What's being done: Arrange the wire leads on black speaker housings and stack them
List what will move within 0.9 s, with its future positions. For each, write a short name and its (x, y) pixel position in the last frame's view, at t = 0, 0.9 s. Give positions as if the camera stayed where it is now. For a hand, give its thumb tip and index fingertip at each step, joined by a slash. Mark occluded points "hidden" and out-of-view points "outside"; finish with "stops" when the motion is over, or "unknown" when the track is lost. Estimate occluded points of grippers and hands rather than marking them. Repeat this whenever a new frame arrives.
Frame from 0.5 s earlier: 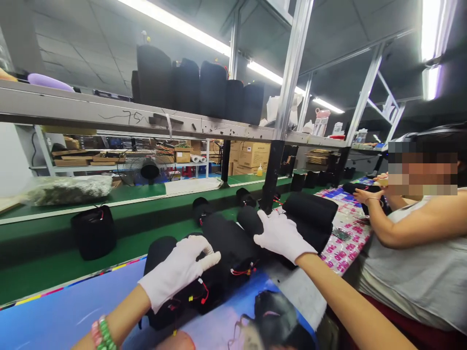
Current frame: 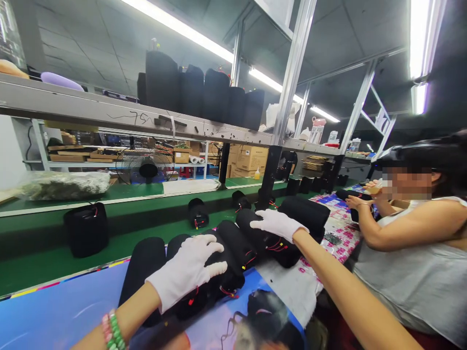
black speaker housing with wire leads: (143, 277) (146, 289)
black speaker housing with wire leads: (198, 213) (187, 209)
black speaker housing with wire leads: (264, 236) (258, 243)
left hand: (224, 266)/(223, 254) (144, 259)/(127, 250)
right hand: (254, 225)/(256, 218) (189, 208)/(193, 204)

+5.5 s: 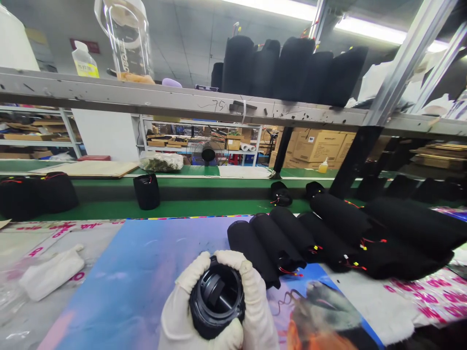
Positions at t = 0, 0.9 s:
left hand: (215, 280)/(210, 259) (203, 274)/(213, 261)
right hand: (240, 265)/(217, 258) (248, 280)/(230, 261)

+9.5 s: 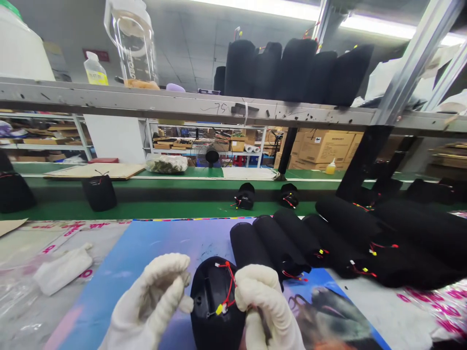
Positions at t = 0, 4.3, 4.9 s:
black speaker housing with wire leads: (217, 301) (163, 195) (163, 195)
black speaker housing with wire leads: (251, 250) (227, 303) (228, 312)
left hand: (182, 275)/(183, 263) (219, 297)/(204, 258) (222, 321)/(214, 271)

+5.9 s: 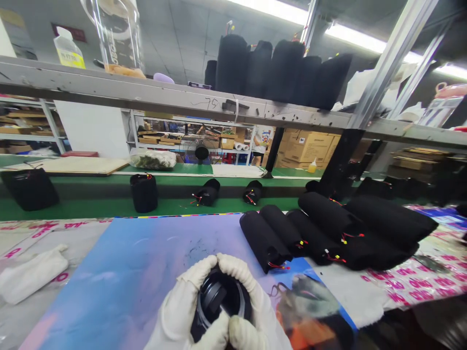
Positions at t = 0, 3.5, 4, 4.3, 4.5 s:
black speaker housing with wire leads: (220, 304) (185, 296) (193, 286) stops
right hand: (236, 323)/(223, 263) (221, 293)/(212, 267) (196, 301)/(208, 306) (208, 255)/(203, 247) (239, 261)/(231, 252)

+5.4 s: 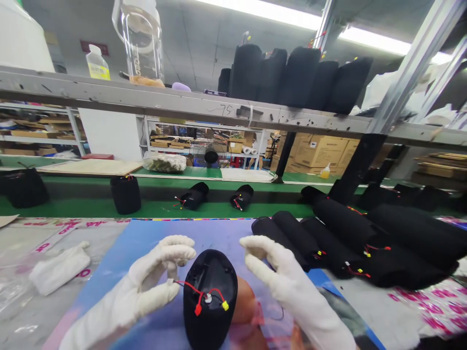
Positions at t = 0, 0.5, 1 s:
left hand: (178, 289)/(187, 260) (203, 254)/(211, 250) (199, 261)/(207, 259)
right hand: (248, 260)/(241, 250) (227, 263)/(224, 265) (226, 260)/(222, 261)

